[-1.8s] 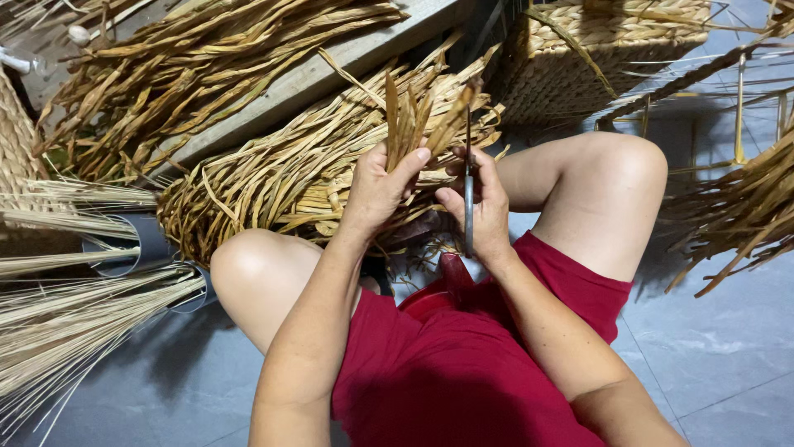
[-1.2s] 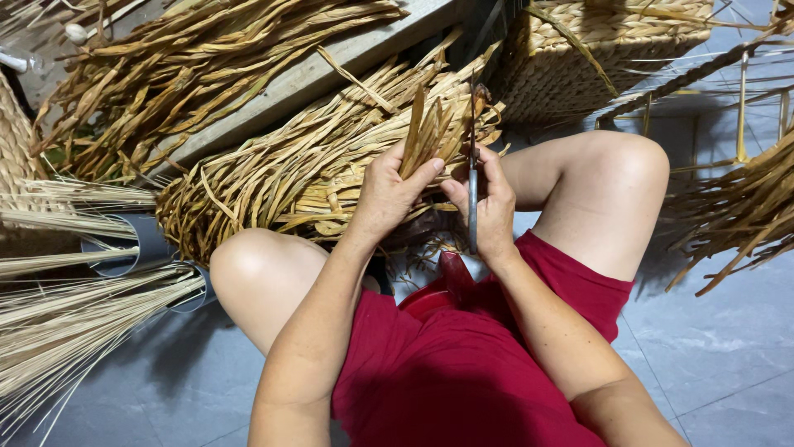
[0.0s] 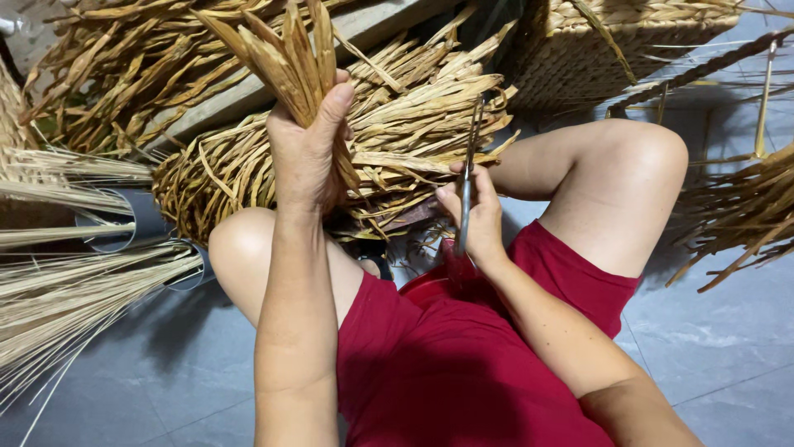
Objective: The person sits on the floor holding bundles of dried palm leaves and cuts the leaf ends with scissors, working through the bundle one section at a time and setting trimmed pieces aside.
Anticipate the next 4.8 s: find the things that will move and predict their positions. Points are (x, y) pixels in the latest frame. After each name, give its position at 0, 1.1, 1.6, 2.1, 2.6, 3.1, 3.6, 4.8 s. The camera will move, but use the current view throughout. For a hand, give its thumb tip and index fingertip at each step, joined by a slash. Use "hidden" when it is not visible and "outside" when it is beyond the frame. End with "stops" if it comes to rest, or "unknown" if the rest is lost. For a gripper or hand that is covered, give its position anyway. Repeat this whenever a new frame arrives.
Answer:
metal scissors: (468, 171) (485, 162) (464, 171) (475, 163) (515, 149) (485, 161) (463, 157) (505, 152)
small bundle of dried palm leaves: (313, 106) (398, 115) (385, 117) (401, 122) (431, 146) (398, 117) (420, 126) (379, 96)
left hand: (344, 90)/(342, 83) (408, 131)/(395, 116) (411, 132)/(409, 119) (422, 134)/(417, 121) (426, 155)/(424, 138) (430, 125)/(424, 117) (447, 140)/(439, 123) (395, 105)/(388, 98)
right hand: (441, 191)/(453, 169) (457, 166)/(472, 148) (442, 189)/(454, 159) (451, 180)/(458, 160) (497, 151)/(499, 142) (459, 174)/(472, 147) (436, 177)/(458, 140) (484, 153)/(486, 143)

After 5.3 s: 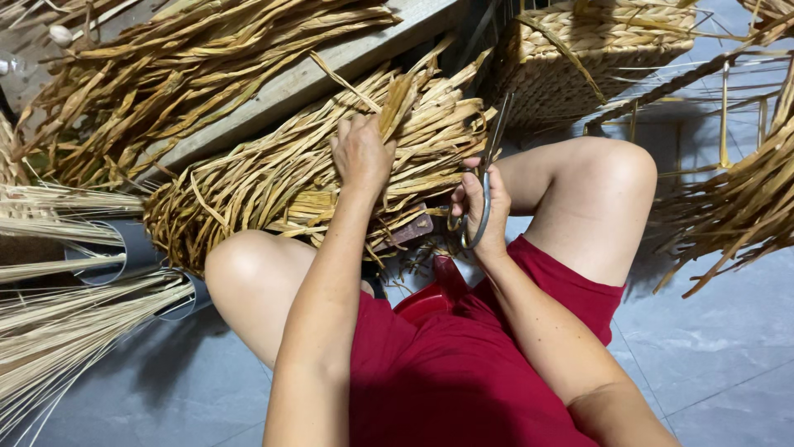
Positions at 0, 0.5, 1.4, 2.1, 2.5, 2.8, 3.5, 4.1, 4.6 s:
metal scissors: (486, 168) (474, 170) (473, 172) (493, 161) (497, 163) (491, 166) (465, 173) (450, 178) (635, 145)
small bundle of dried palm leaves: (387, 127) (395, 148) (389, 146) (325, 127) (409, 133) (379, 127) (334, 131) (313, 130) (313, 129)
left hand: (396, 147)/(380, 120) (413, 162)/(410, 156) (415, 154)/(412, 149) (355, 124)/(351, 127) (417, 156)/(404, 134) (402, 141)/(393, 129) (365, 127)/(365, 118) (345, 120)/(342, 108) (346, 127)/(346, 115)
right hand: (468, 174)/(467, 164) (449, 181)/(457, 158) (447, 185)/(456, 157) (470, 176)/(473, 160) (478, 171)/(480, 159) (473, 173)/(474, 159) (432, 202)/(450, 159) (427, 210)/(436, 167) (552, 151)/(612, 126)

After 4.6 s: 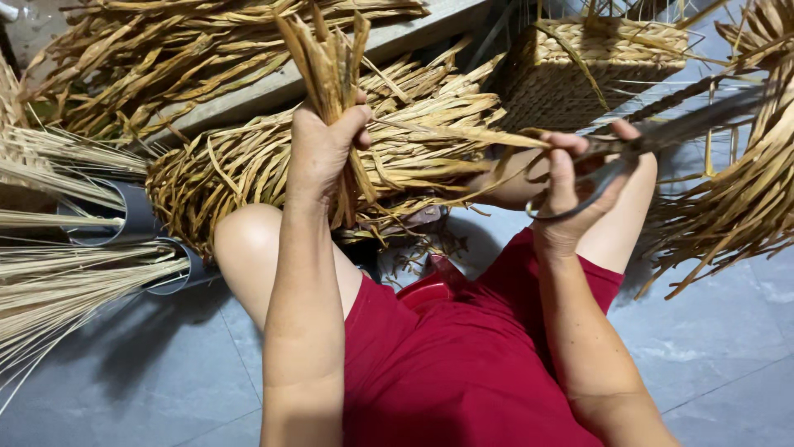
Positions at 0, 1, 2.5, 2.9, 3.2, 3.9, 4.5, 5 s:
metal scissors: (635, 147) (516, 161) (450, 244) (463, 234) (458, 258) (538, 166) (507, 162) (504, 172)
small bundle of dried palm leaves: (333, 109) (417, 135) (182, 148) (273, 99) (402, 153) (361, 128) (439, 160) (380, 118)
left hand: (366, 109)/(365, 100) (440, 145)/(448, 150) (141, 105)/(136, 88) (290, 79)/(266, 69) (383, 162)/(397, 149) (398, 140)/(390, 107) (455, 188)/(455, 148) (407, 118)/(390, 109)
right hand: (559, 149)/(615, 129) (467, 189)/(488, 137) (467, 262)/(455, 227) (484, 263)/(472, 232) (477, 277)/(455, 246) (517, 192)/(522, 163) (475, 169)/(494, 141) (478, 183)/(484, 168)

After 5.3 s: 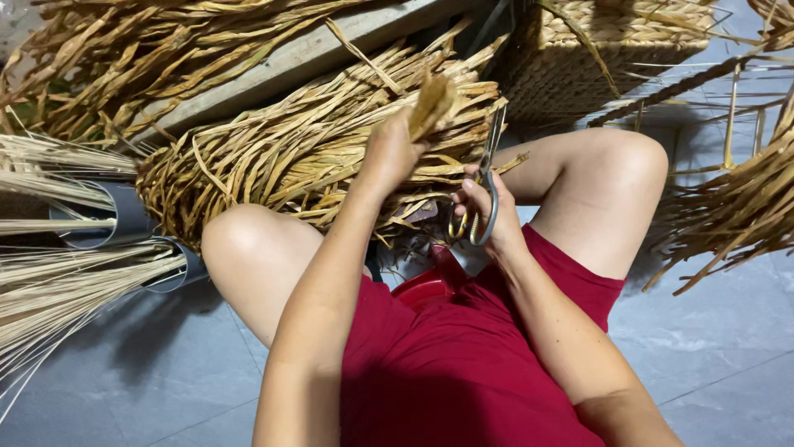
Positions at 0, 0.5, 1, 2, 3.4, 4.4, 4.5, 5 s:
metal scissors: (484, 174) (498, 164) (463, 157) (455, 152) (497, 160) (510, 155) (512, 153) (496, 154)
small bundle of dried palm leaves: (419, 124) (405, 120) (395, 135) (403, 138) (417, 125) (439, 158) (439, 156) (382, 129)
left hand: (424, 147)/(422, 123) (422, 138)/(416, 122) (415, 142)/(419, 141) (424, 144)/(427, 150) (412, 147)/(408, 126) (420, 160)/(426, 156) (421, 161)/(426, 157) (409, 142)/(401, 136)
right hand: (467, 183)/(467, 170) (477, 174)/(479, 161) (436, 174)/(452, 143) (428, 163)/(448, 139) (481, 161)/(481, 154) (493, 152)/(493, 144) (497, 151)/(496, 142) (477, 161)/(478, 146)

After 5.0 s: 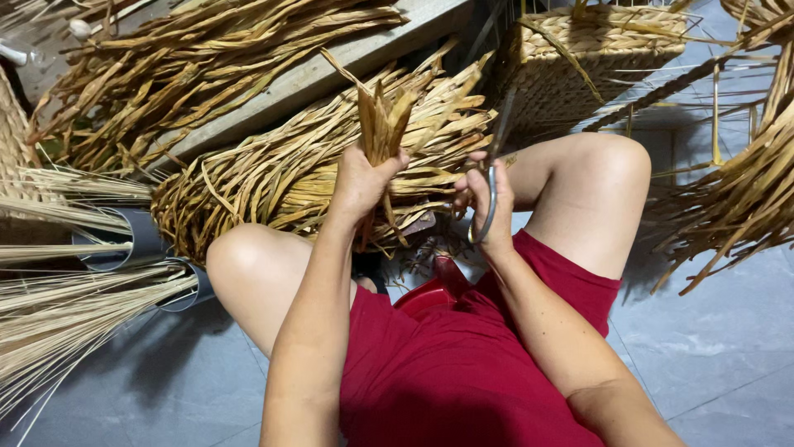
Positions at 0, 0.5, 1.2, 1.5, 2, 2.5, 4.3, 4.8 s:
metal scissors: (491, 164) (473, 168) (495, 151) (455, 186) (356, 171) (353, 173) hidden (315, 185)
small bundle of dried palm leaves: (380, 147) (411, 160) (453, 135) (344, 134) (157, 180) (101, 135) (158, 101) (195, 93)
left hand: (406, 157)/(398, 152) (425, 178)/(420, 155) (460, 162)/(452, 145) (378, 133)/(382, 126) (86, 122)/(125, 123) outside unknown
right hand: (473, 172)/(474, 158) (449, 182)/(461, 158) (479, 170)/(477, 159) (432, 189)/(446, 153) (364, 194)/(354, 157) (362, 195)/(351, 156) (290, 173)/(272, 160) (425, 137)/(422, 47)

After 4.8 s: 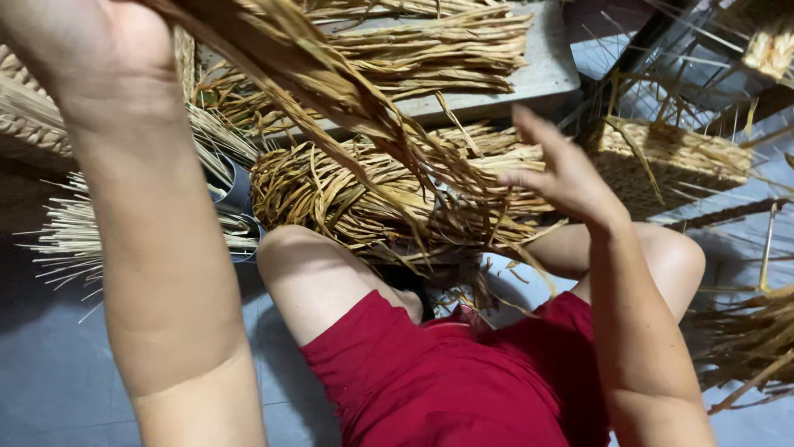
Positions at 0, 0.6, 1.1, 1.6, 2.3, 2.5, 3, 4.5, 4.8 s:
metal scissors: (447, 195) (447, 195) (447, 195) (447, 195) (447, 195) (447, 195) (442, 194) (473, 285) (502, 282)
small bundle of dried palm leaves: (329, 93) (277, 184) (372, 249) (395, 260) (359, 247) (361, 246) (364, 249) (407, 257) (406, 262)
left hand: outside (13, 148)/(59, 152) (164, 271)/(101, 266) (418, 286)/(414, 220) (360, 239)/(370, 257) (362, 243)/(377, 254) (361, 229)/(384, 255) (418, 261)/(418, 258) (417, 266)/(418, 254)
right hand: (498, 184)/(517, 114) (397, 210)/(397, 193) (402, 255)/(407, 247) (439, 268)/(442, 249) (467, 246)/(468, 233) (446, 247)/(453, 224) (444, 222)/(461, 198) (472, 328)/(479, 284) (492, 331)/(507, 280)

